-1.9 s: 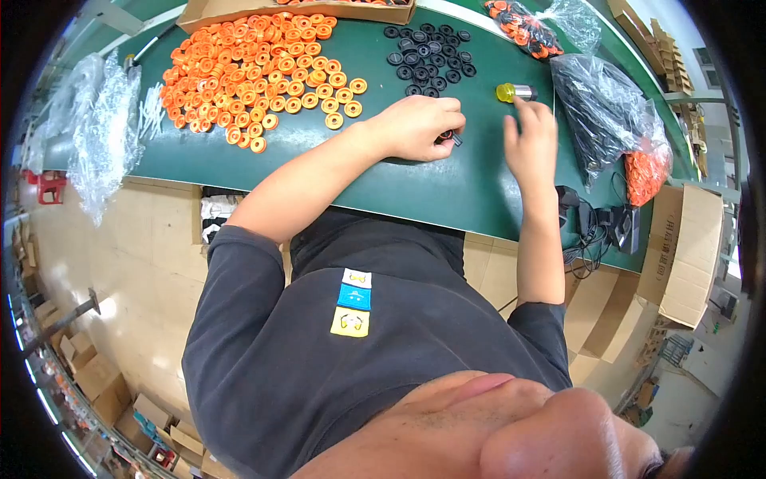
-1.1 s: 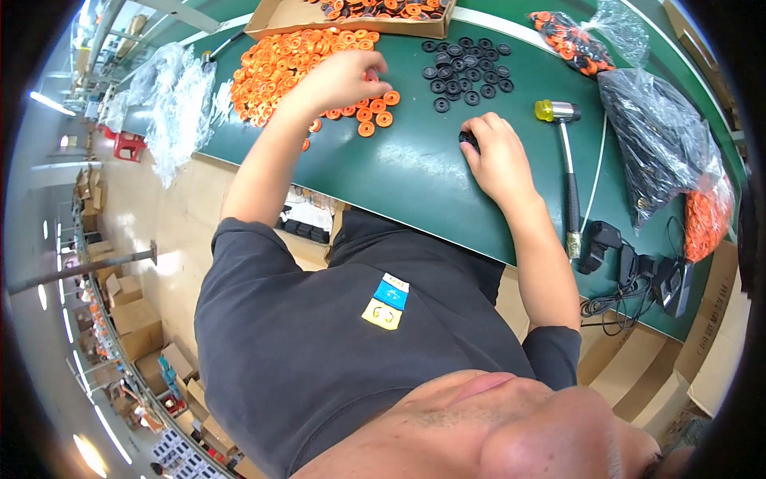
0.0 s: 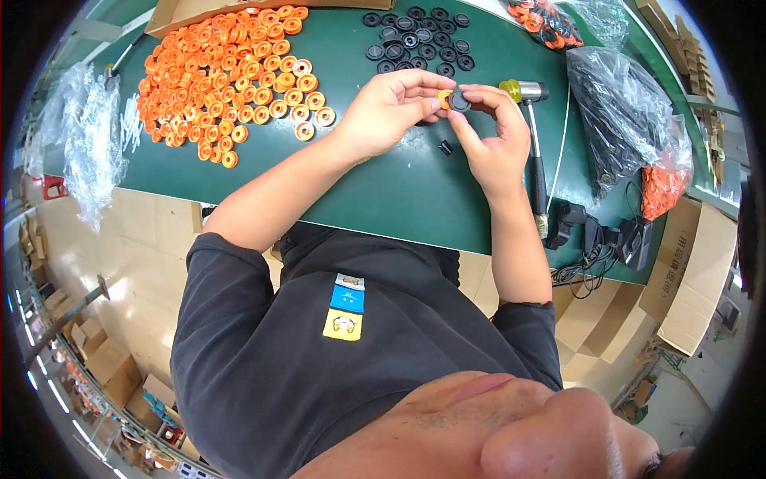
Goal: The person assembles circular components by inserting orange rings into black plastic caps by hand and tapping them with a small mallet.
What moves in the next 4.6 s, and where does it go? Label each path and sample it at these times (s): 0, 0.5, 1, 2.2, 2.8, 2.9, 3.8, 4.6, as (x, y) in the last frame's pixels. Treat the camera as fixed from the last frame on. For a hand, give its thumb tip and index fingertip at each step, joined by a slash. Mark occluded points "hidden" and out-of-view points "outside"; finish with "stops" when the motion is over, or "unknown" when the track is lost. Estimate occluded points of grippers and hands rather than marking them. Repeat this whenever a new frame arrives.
small mallet with yellow and black head: (536, 146) (536, 146) (536, 146) (536, 146) (536, 146) (536, 146) (536, 146) (530, 125)
black plastic cap: (460, 99) (455, 103) (449, 108) (446, 114) (442, 107) (442, 103) (445, 106) (434, 129)
orange plastic ring: (445, 99) (444, 101) (442, 107) (443, 112) (440, 106) (441, 103) (445, 106) (434, 131)
left hand: (440, 103)/(452, 86) (438, 106)/(456, 90) (434, 113)/(455, 97) (440, 110)/(453, 104) (439, 105)/(449, 98) (438, 104)/(447, 95) (441, 103)/(444, 92) (440, 126)/(440, 121)
right hand: (451, 114)/(466, 93) (446, 118)/(456, 89) (440, 124)/(453, 96) (431, 127)/(449, 103) (435, 121)/(446, 96) (447, 107)/(450, 93) (452, 107)/(446, 102) (504, 110)/(525, 98)

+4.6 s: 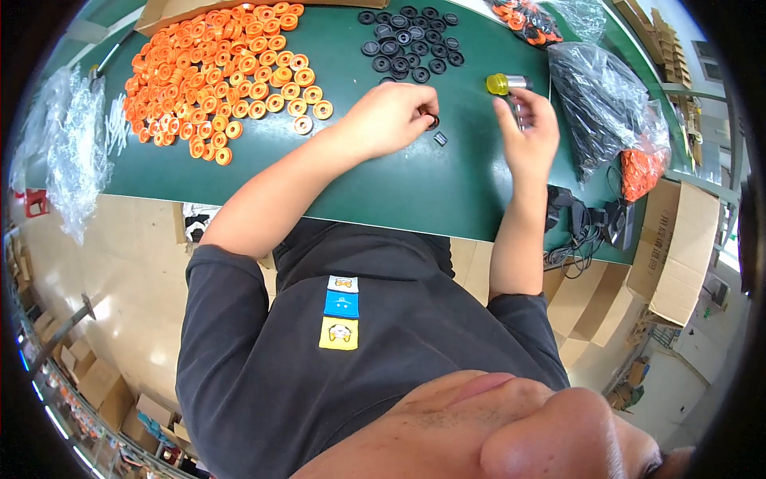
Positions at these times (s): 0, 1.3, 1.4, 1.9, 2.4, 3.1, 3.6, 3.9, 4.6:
small mallet with yellow and black head: (518, 117) (468, 161) (477, 162) (473, 175) (503, 144) (517, 141) stops
black plastic cap: (432, 121) (428, 126) (428, 126) (428, 126) (428, 126) (390, 3) hidden hidden hidden
black plastic cap: hidden hidden hidden hidden hidden (425, 88) (423, 101) (427, 102) (450, 95)
orange plastic ring: hidden hidden hidden hidden hidden hidden (293, 7) (334, 32) (434, 89)
left hand: (434, 120)/(433, 115) (417, 86)/(429, 68) (416, 86)/(429, 68) (417, 88)/(429, 69) (441, 131)/(451, 101) (397, 15)/outside (286, 15)/(287, 3) (325, 43)/(326, 31) (429, 94)/(439, 76)
right hand: (494, 104)/(513, 92) (477, 184)/(464, 162) (481, 186)/(468, 165) (482, 200)/(468, 181) (493, 156)/(497, 140) (421, 100)/(423, 79) (427, 105)/(422, 95) (436, 106)/(426, 90) (439, 106)/(448, 79)

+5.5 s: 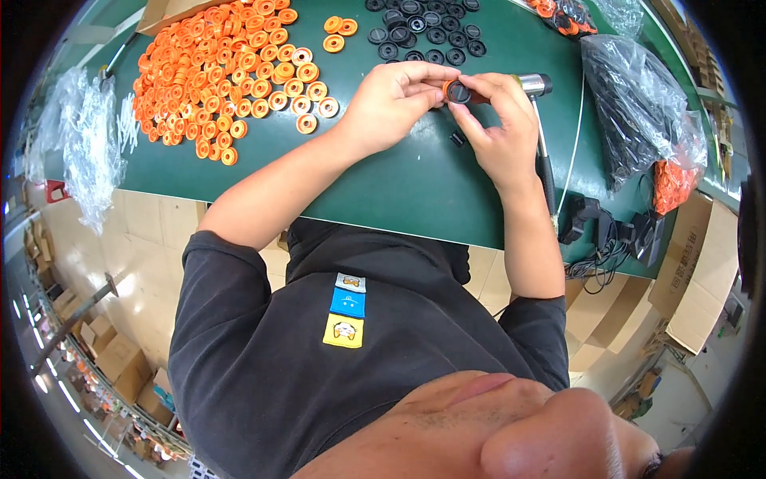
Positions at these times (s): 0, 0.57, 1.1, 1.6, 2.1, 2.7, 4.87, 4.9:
small mallet with yellow and black head: (542, 141) (542, 141) (542, 141) (542, 141) (542, 141) (542, 141) (497, 156) (496, 157)
black plastic cap: (458, 92) (456, 94) (452, 94) (449, 89) (450, 92) (456, 90) (445, 115) (445, 115)
orange plastic ring: (449, 90) (450, 94) (448, 94) (451, 83) (450, 88) (456, 89) (445, 118) (445, 118)
right hand: (456, 105)/(464, 79) (454, 107)/(463, 84) (452, 107)/(460, 83) (447, 101)/(456, 78) (454, 95)/(450, 85) (456, 93)/(452, 86) (491, 184)/(492, 151) (492, 181)/(493, 148)

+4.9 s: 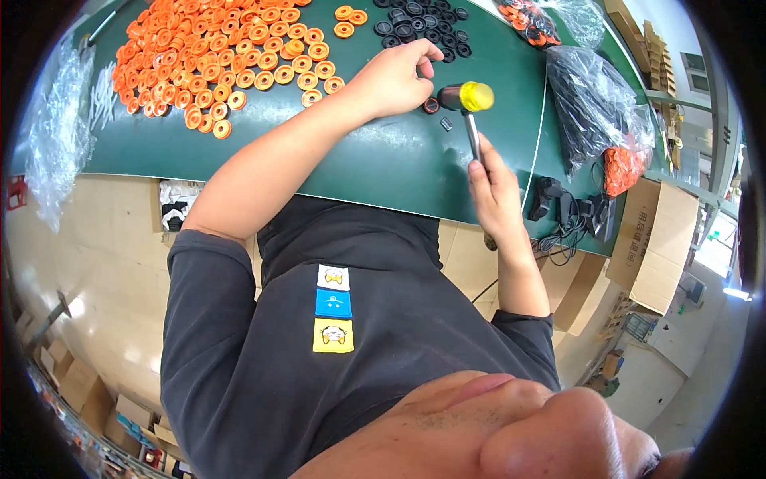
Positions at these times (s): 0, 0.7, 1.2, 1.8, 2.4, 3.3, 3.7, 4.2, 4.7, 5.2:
small mallet with yellow and black head: (475, 144) (507, 84) (519, 130) stops
black plastic cap: (431, 105) (426, 96) (393, 23) outside hidden hidden hidden hidden hidden hidden
black plastic cap: hidden hidden (435, 65) (430, 57) (435, 81) (455, 82) (452, 81) (447, 86) (444, 84) (452, 81)
orange plastic ring: (358, 17) (358, 17) (358, 17) (358, 17) (354, 21) (447, 79) (445, 79) (442, 82) stops
left hand: (424, 82)/(436, 61) (425, 108)/(432, 92) outside outside (350, 29)/(353, 17) (440, 84)/(448, 68) (439, 87)/(446, 68) stops
right hand: (472, 163)/(472, 136) (483, 98)/(476, 90) (434, 94)/(439, 62) (432, 87)/(429, 61) (437, 90)/(439, 75) (453, 91)/(464, 67) (452, 92)/(462, 67) (450, 96)/(459, 73) (448, 96)/(457, 73) (452, 96)/(463, 73)

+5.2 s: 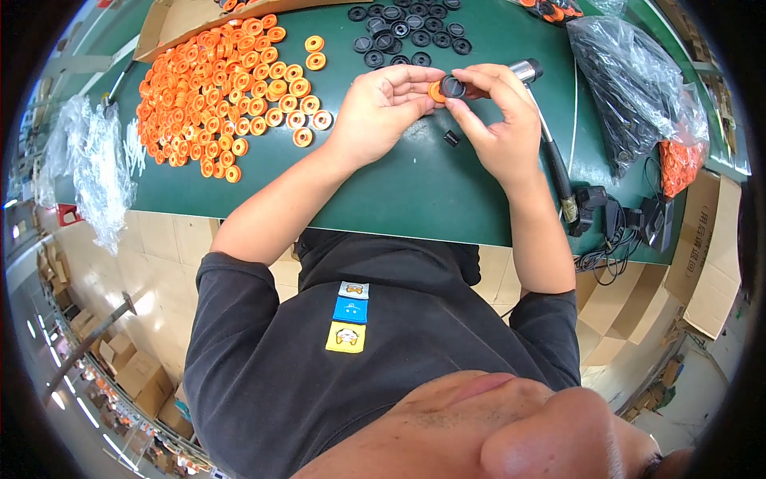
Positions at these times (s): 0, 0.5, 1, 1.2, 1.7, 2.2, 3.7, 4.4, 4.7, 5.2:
small mallet with yellow and black head: (547, 131) (547, 131) (547, 131) (547, 131) (547, 131) (547, 131) (501, 166) (491, 161) (498, 166) (496, 155)
black plastic cap: (452, 86) (444, 93) (441, 95) (441, 92) (438, 96) (442, 90) (438, 121) stops
orange plastic ring: (438, 91) (438, 93) (437, 95) (437, 92) (436, 94) (442, 84) (437, 123) stops
left hand: (433, 100)/(441, 74) (432, 103)/(441, 77) (425, 102)/(438, 79) (424, 95)/(437, 78) (431, 90)/(437, 78) (432, 91)/(441, 74) (439, 84)/(447, 73) (435, 78)/(440, 60) (433, 79)/(438, 60) (442, 118)/(451, 71)
right hand: (450, 106)/(456, 77) (447, 109)/(448, 82) (445, 109)/(447, 84) (445, 109)/(446, 82) (440, 110)/(441, 83) (441, 97)/(443, 77) (511, 188)/(499, 161) (495, 183)/(483, 158) (498, 189)/(488, 164) (499, 172)/(490, 151)

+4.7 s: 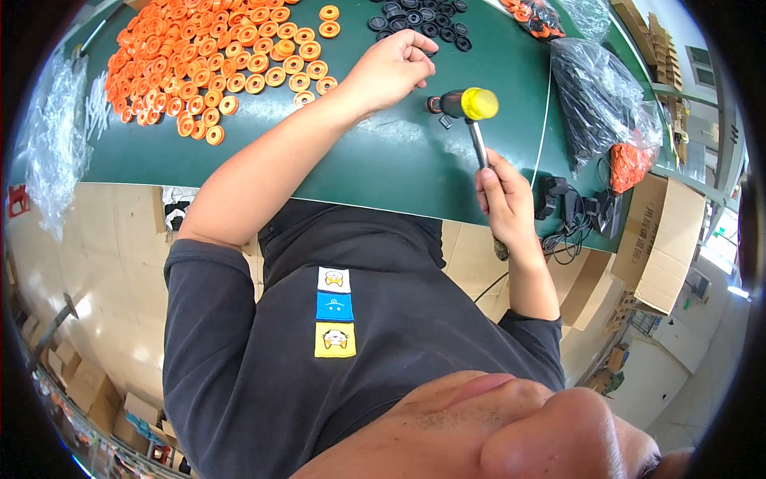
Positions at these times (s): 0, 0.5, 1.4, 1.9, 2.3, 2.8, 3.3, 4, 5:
small mallet with yellow and black head: (481, 152) (477, 143) (528, 129) stops
black plastic cap: hidden (426, 47) (426, 47) (431, 75) (441, 85) (456, 77) (454, 76) (445, 80) (439, 86)
orange plastic ring: (329, 13) (329, 13) (378, 21) (409, 29) (438, 68) (446, 70) (445, 73) (445, 77) (445, 84)
left hand: (432, 68)/(436, 52) (433, 105)/(449, 64) outside (399, 32)/(403, 15) (430, 81)/(438, 59) (437, 82)/(443, 61) (434, 85)/(445, 62) (432, 87)/(444, 67) (425, 90)/(437, 72)
right hand: (479, 172)/(470, 150) (478, 159)/(470, 139) (418, 88)/(417, 50) (428, 97)/(432, 80) (448, 82)/(447, 74) (448, 88)/(460, 61) (444, 90)/(458, 62) (440, 95)/(452, 67) (436, 101)/(449, 76)

